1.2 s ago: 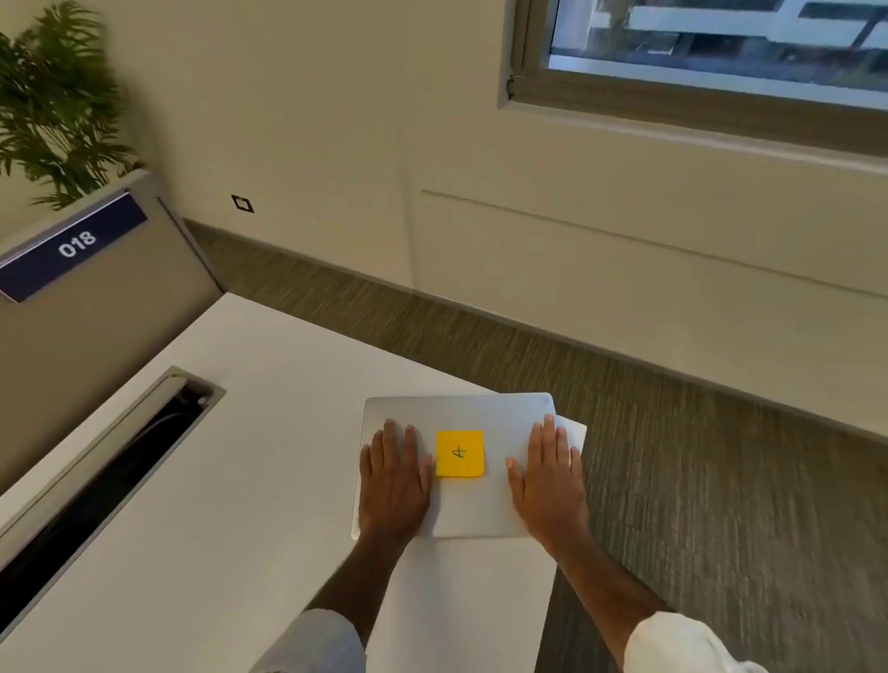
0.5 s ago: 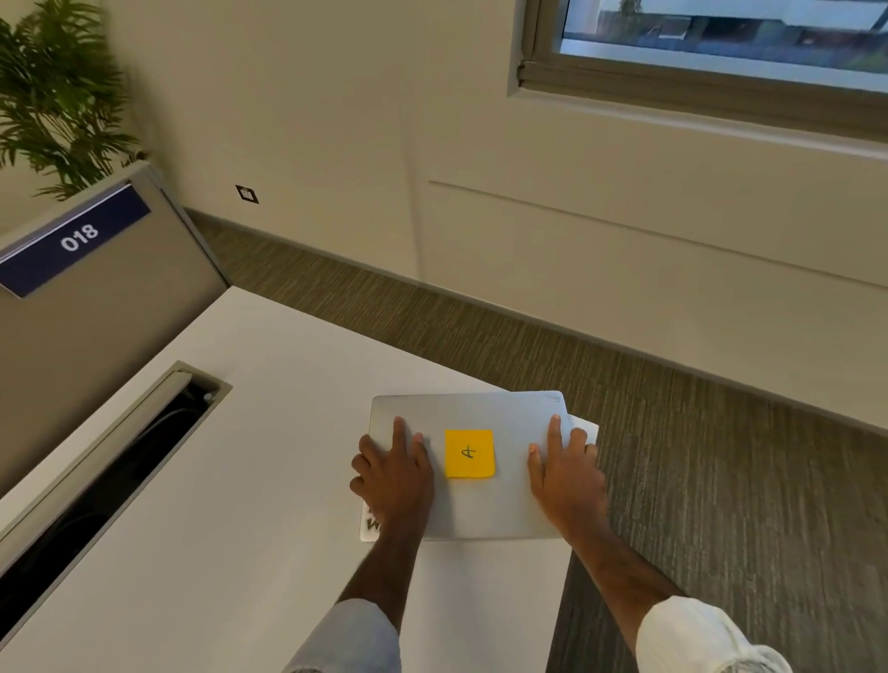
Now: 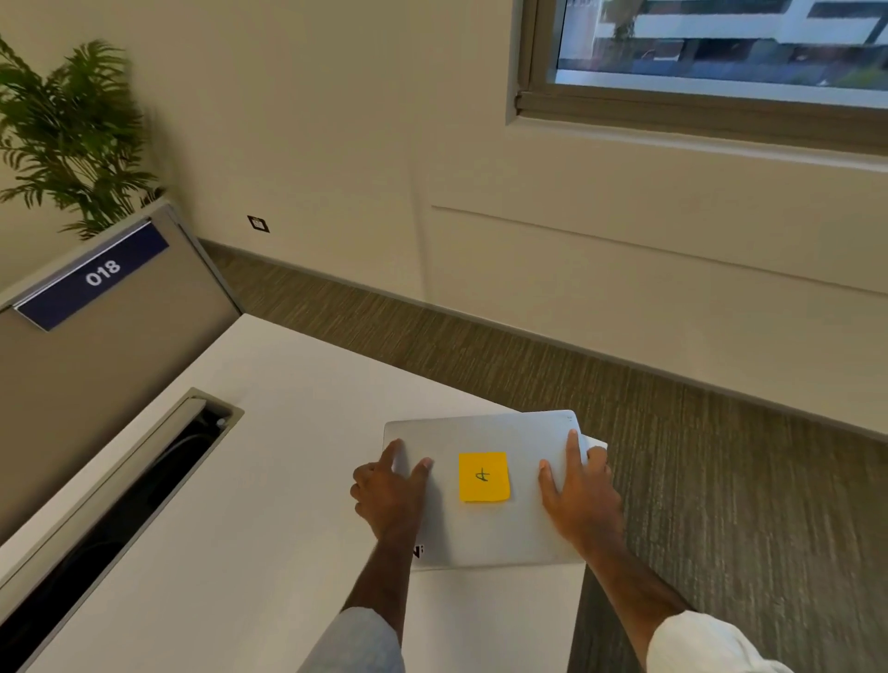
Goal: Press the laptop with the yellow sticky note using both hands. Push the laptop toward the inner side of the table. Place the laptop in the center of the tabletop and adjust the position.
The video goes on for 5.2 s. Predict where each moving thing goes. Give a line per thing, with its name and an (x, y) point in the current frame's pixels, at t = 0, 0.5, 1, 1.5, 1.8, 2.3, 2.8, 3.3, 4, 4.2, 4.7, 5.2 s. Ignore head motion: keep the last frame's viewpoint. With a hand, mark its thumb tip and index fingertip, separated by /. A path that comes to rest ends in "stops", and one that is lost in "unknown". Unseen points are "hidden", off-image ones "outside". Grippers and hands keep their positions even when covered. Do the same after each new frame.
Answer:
silver laptop with yellow sticky note: (484, 487) (480, 492) (449, 511) (380, 555) (307, 614) outside outside outside outside outside outside outside
left hand: (431, 462)/(400, 447) (422, 465)/(395, 441) (382, 489)/(351, 464) (300, 539)/(265, 513) (211, 610)/(169, 582) outside outside outside outside outside outside outside
right hand: (546, 465)/(578, 435) (544, 461)/(575, 427) (512, 474)/(542, 435) (446, 506)/(478, 456) (375, 557)/(412, 490) outside/(241, 609) outside outside outside outside outside outside

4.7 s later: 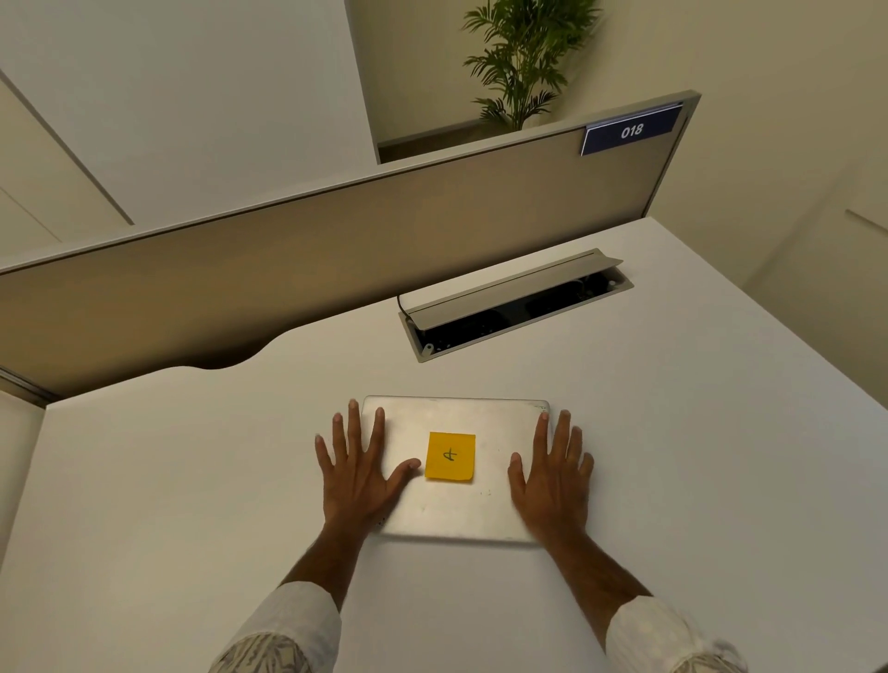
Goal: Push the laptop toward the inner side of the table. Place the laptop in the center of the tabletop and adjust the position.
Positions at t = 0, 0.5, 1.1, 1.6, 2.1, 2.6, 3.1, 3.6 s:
silver laptop with yellow sticky note: (451, 466) (452, 467) (454, 468) (456, 469) (430, 473) (413, 497) stops
left hand: (414, 460)/(374, 409) (413, 451)/(375, 416) (417, 450)/(371, 417) (418, 450)/(369, 413) (386, 472)/(321, 444) (365, 505)/(302, 483) (368, 505)/(309, 478) (368, 504)/(310, 476)
right hand: (517, 456)/(551, 419) (505, 466)/(546, 435) (509, 461)/(552, 436) (514, 451)/(549, 416) (485, 435)/(511, 389) (462, 454)/(482, 409) (465, 461)/(487, 418) (466, 461)/(486, 420)

